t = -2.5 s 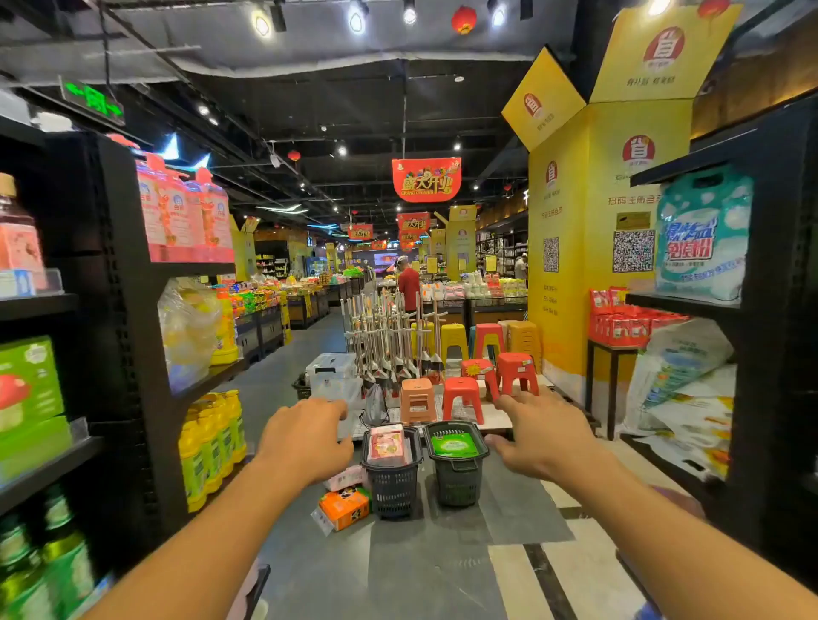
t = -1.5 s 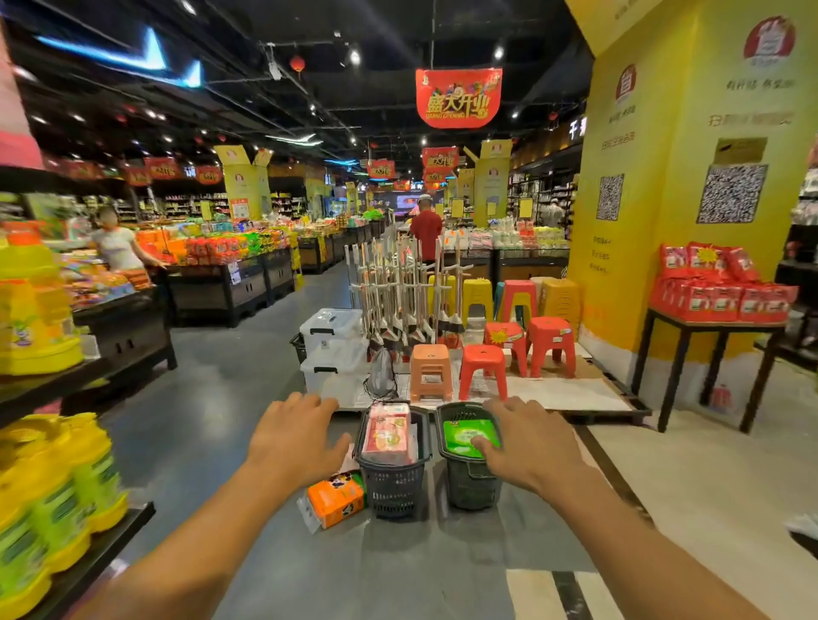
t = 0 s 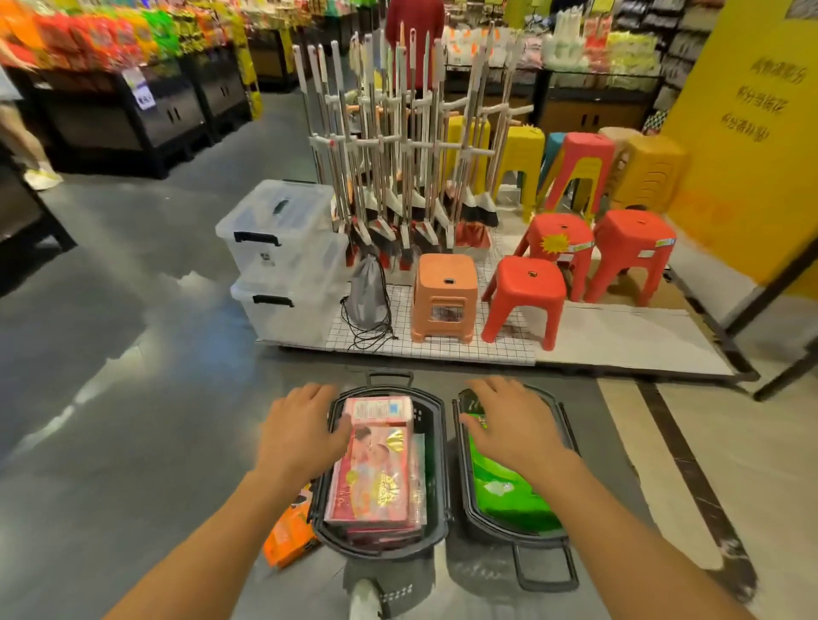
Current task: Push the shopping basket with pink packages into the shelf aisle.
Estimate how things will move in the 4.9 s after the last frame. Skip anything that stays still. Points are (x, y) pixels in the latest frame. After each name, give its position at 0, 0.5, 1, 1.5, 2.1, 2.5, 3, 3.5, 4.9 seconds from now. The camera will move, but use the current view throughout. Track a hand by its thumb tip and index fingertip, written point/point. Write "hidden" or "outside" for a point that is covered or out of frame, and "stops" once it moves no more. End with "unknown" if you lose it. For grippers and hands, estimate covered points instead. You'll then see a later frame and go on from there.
black shopping basket with pink packages: (381, 473) (381, 473) (381, 473) (388, 477) (390, 474) (378, 445) (326, 465) outside hidden
left hand: (348, 421)/(333, 411) (349, 385)/(342, 387) (347, 436)/(337, 431) (348, 438)/(332, 427) (348, 440)/(338, 444) (329, 420)/(317, 427) (257, 470)/(237, 493) outside unknown
right hand: (461, 415)/(470, 387) (423, 387)/(431, 375) (425, 451)/(434, 437) (428, 446)/(449, 435) (417, 432)/(451, 432) (395, 395)/(431, 386) (326, 407)/(337, 374) (171, 572)/(152, 519) unknown

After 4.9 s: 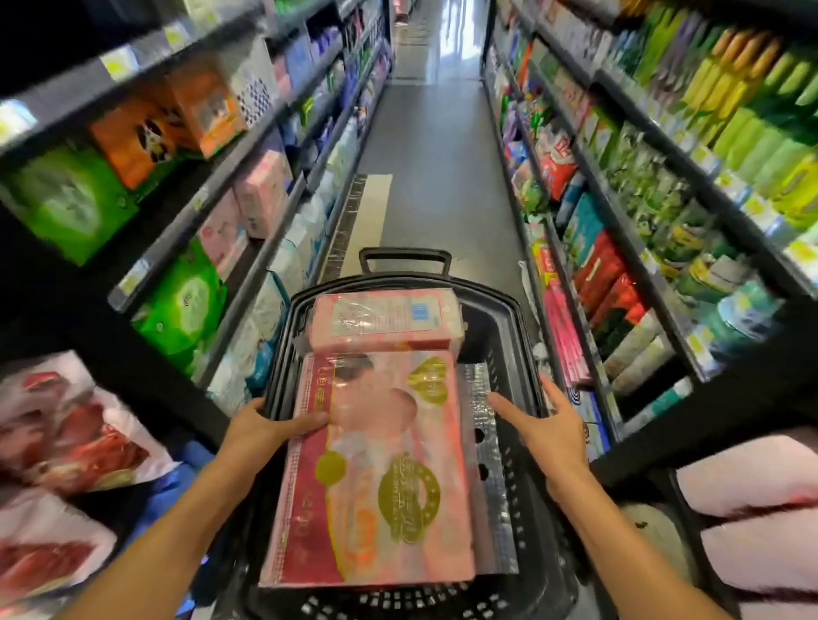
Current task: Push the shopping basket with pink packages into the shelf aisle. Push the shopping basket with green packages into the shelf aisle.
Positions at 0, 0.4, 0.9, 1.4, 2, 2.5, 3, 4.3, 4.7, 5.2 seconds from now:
black shopping basket with pink packages: (403, 454) (370, 319) (341, 215) (348, 176) (350, 198) (354, 238) (353, 249) (349, 103) hidden hidden
left hand: (328, 422)/(303, 409) (310, 308)/(286, 311) (300, 205)/(270, 216) (313, 169)/(291, 187) (325, 198)/(316, 198) (334, 228)/(327, 238) (333, 235)/(326, 245) (391, 59)/(402, 56) (463, 73)/(492, 68) (479, 217)/(531, 230)
right hand: (490, 394)/(538, 365) (426, 277)/(467, 266) (390, 187)/(427, 194) (391, 153)/(415, 161) (387, 183)/(402, 184) (370, 227)/(392, 225) (366, 244)/(393, 237) (445, 56)/(465, 52) (487, 93)/(523, 89) (393, 328)/(428, 375)

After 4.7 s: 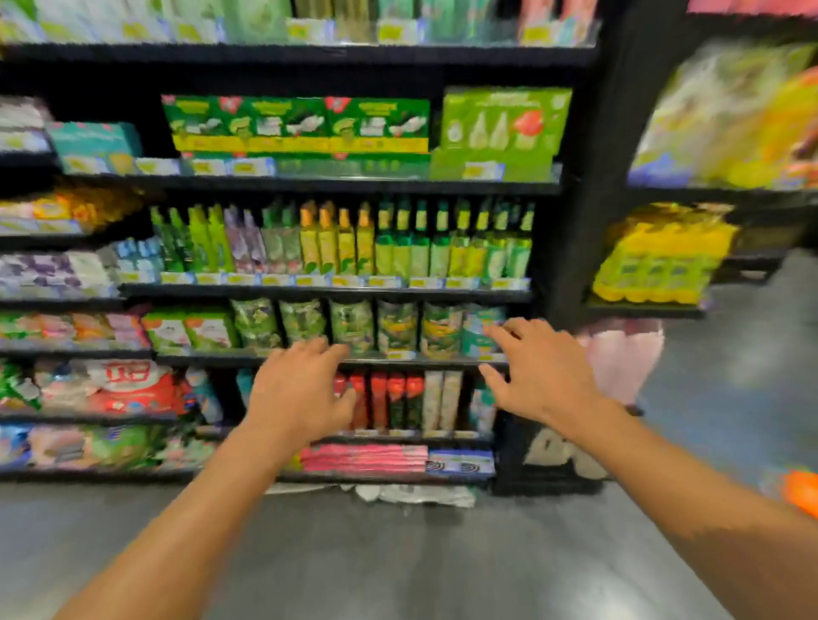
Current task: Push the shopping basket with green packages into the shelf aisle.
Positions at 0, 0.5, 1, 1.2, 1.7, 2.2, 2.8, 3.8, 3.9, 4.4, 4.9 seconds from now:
left hand: (354, 394)/(343, 356) (802, 413)/(750, 382) outside outside outside outside outside outside outside outside outside
right hand: (481, 371)/(489, 335) outside outside outside outside outside outside outside outside outside outside

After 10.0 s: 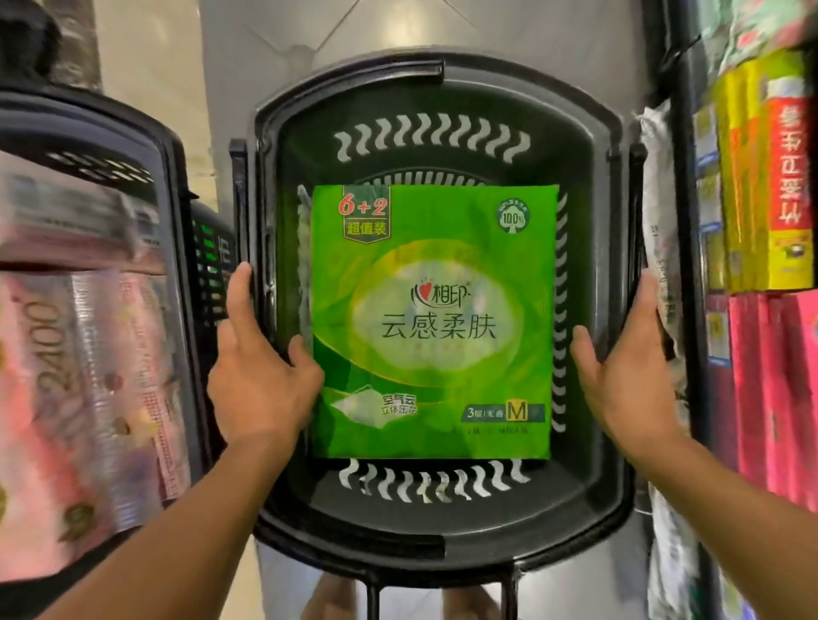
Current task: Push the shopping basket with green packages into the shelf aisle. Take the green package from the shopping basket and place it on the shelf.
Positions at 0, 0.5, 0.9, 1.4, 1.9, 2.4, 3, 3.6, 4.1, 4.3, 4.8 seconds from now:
dark green-gray shopping basket: (441, 320) (442, 311) (457, 336) (457, 336) (457, 336) (457, 336) (457, 336) hidden hidden hidden hidden
green 6+2 tissue package: (433, 321) (444, 320) (462, 326) (454, 326) (447, 319) (462, 323) hidden hidden hidden hidden hidden
left hand: (296, 339)/(236, 264) (302, 342)/(245, 269) (382, 245)/(380, 199) (460, 275)/(420, 211) (450, 263)/(433, 232) (450, 243)/(429, 203) unknown
right hand: (577, 329)/(645, 272) (582, 328)/(649, 271) (531, 399)/(557, 356) (470, 398)/(548, 429) (451, 392)/(481, 415) (478, 406)/(479, 395) unknown

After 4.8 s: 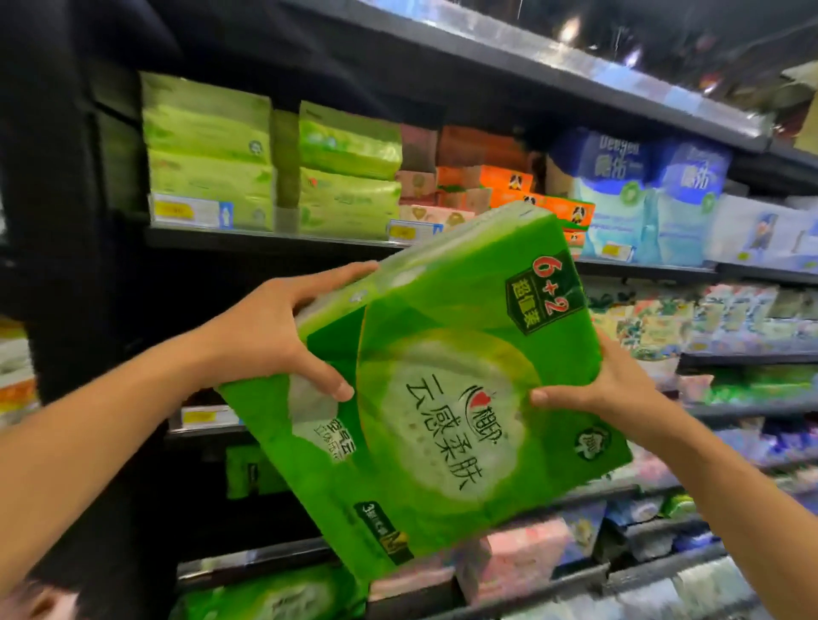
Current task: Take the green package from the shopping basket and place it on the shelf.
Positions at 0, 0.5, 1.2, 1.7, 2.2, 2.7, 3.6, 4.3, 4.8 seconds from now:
green 6+2 tissue package: (441, 396) (367, 309) (298, 317) (276, 319) (277, 313) (272, 306) (265, 294) hidden hidden
left hand: (350, 406)/(387, 263) (280, 387)/(212, 292) (224, 357)/(173, 303) (227, 347)/(196, 307) (222, 378)/(220, 291) (214, 343)/(226, 281) (294, 349)/(291, 325) (532, 554)/(538, 523) outside
right hand: (529, 416)/(533, 332) (440, 345)/(469, 310) (343, 340)/(356, 323) (321, 333)/(340, 320) (330, 359)/(325, 300) (324, 330)/(311, 286) (359, 358)/(370, 328) outside/(682, 586) outside

